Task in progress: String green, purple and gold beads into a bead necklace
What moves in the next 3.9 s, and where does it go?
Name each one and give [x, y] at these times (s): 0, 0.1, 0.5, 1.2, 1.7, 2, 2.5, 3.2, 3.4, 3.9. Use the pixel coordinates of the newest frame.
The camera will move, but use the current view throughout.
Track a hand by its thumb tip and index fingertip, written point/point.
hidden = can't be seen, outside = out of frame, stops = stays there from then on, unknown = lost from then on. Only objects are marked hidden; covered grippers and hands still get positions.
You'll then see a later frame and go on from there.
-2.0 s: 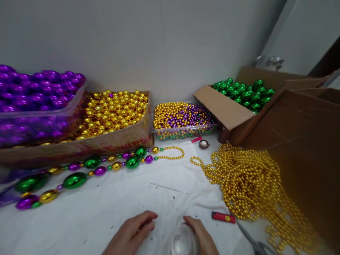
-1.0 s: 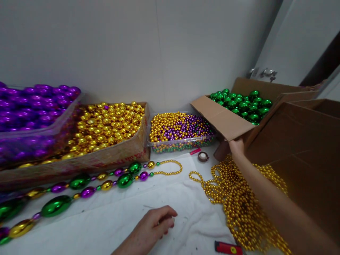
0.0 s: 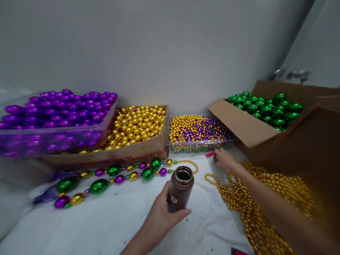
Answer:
brown thermos bottle: [180, 191] [182, 194] [189, 214] [185, 245] [200, 244] [202, 247] [200, 238] [202, 238] [200, 242] [201, 200]
brown thermos lid: [217, 158] [211, 158] [203, 173] [214, 204] [228, 219] [227, 220] [223, 214] [226, 216] [224, 218] [208, 173]
left hand: [190, 210]/[181, 182] [191, 216]/[183, 183] [197, 242]/[194, 201] outside/[200, 225] outside/[201, 233] outside/[203, 235] outside/[202, 229] outside/[205, 227] outside/[208, 234] [207, 211]/[200, 188]
right hand: [209, 157]/[210, 153] [209, 154]/[208, 150] [209, 179]/[205, 166] [209, 225]/[200, 196] [225, 209]/[225, 202] [226, 227]/[218, 209] [221, 214]/[219, 203] [226, 203]/[229, 207] [223, 245]/[211, 204] [201, 169]/[203, 171]

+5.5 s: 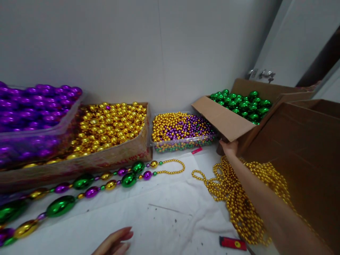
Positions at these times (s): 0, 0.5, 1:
brown thermos bottle: [221, 147] [220, 148] [220, 155]
right hand: [226, 137]/[229, 136] [224, 139]/[228, 137] [221, 177]/[221, 169]

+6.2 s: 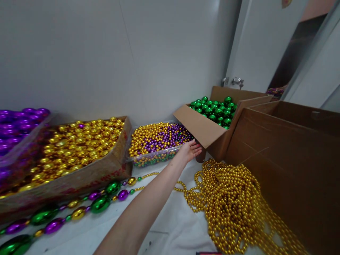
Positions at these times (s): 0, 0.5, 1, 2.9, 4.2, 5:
clear plastic cup: hidden [220, 152] [202, 132] hidden [211, 148] [211, 148]
strand of small gold beads: [234, 202] [234, 202] [234, 202] [234, 202] [234, 202] outside
cardboard box of green beads: [208, 126] [209, 120] [208, 119] [209, 125] stops
left hand: [195, 141]/[197, 142] [197, 114]/[200, 114] [198, 117]/[201, 118] outside outside outside

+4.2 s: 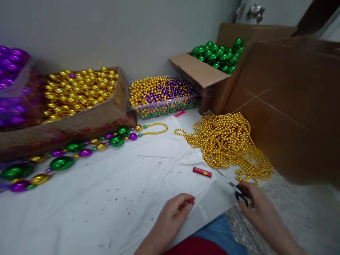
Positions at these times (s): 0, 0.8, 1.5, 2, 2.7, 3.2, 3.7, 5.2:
black-handled scissors: [237, 190] [184, 171] stops
strand of small gold beads: [226, 140] [247, 170] [223, 193] [214, 194] [206, 185] [165, 207] outside [211, 136]
left hand: [193, 204]/[197, 202] [187, 191]/[187, 187] [196, 203]/[197, 203] [190, 215]/[186, 226] [168, 205]/[170, 212] outside outside unknown
right hand: [236, 199]/[233, 185] [256, 173]/[254, 174] [209, 229]/[207, 242] [205, 224]/[200, 220] [269, 229]/[264, 219] [220, 249]/[210, 247] [214, 238]/[203, 214] [301, 31]/[279, 41]

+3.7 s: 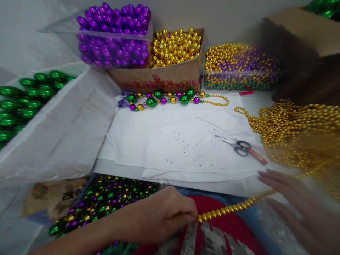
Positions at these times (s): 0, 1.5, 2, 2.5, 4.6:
strand of small gold beads: [236, 208] [278, 126] [256, 152] [221, 193] [207, 192]

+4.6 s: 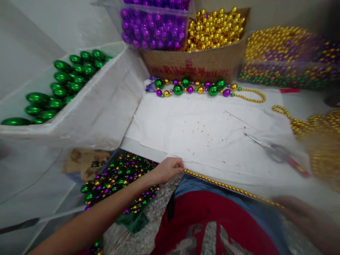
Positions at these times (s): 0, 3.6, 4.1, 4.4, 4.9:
strand of small gold beads: [231, 188] [236, 157] [236, 157] [236, 157] [247, 145]
left hand: [182, 170]/[180, 173] [170, 93]/[169, 97] [179, 97]/[179, 94] [193, 120]/[191, 125] [234, 107]/[230, 111]

